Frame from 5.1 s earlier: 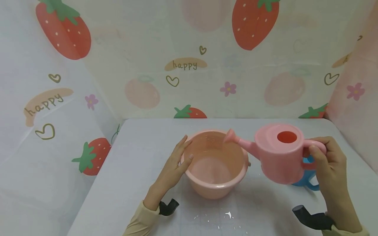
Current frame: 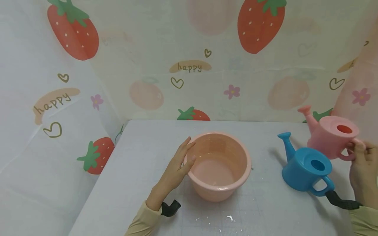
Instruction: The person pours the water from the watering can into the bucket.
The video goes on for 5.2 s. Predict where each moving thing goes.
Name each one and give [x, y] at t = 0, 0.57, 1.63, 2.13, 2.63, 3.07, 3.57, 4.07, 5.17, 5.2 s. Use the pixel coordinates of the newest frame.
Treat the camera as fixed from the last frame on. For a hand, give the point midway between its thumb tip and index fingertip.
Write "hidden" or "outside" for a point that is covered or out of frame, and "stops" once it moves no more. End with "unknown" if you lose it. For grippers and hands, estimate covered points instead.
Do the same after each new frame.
pink watering can: [331, 137] [328, 142] hidden hidden [326, 145] stops

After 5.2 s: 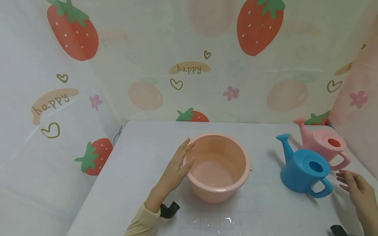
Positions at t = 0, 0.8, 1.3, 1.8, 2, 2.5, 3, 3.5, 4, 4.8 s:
blue watering can: [304, 170] [304, 170] [304, 170] [304, 170] [304, 170] [304, 171] [304, 171] [305, 170] [307, 172] [316, 165]
right hand: [327, 166] [320, 172] [316, 175] [314, 176] [311, 177] [307, 178] [308, 178] [310, 178] [313, 179] [327, 173]

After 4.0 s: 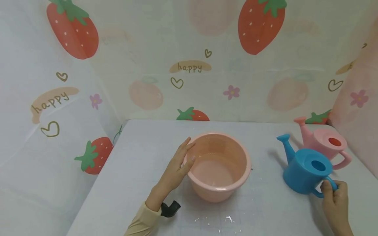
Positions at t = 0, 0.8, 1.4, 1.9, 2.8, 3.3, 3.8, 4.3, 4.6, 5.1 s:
blue watering can: [307, 171] [317, 165] [313, 158] [308, 154] [294, 159] [289, 164] [286, 169] [287, 169] stops
right hand: [314, 178] [328, 173] [325, 165] [320, 158] [310, 161] [305, 164] [304, 166] [304, 163] [304, 161] [303, 159]

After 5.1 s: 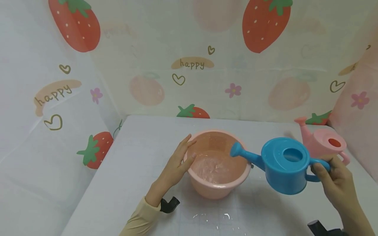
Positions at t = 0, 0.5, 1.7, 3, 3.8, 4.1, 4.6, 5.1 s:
right hand: [302, 158] [302, 157] [300, 153] [298, 150] stops

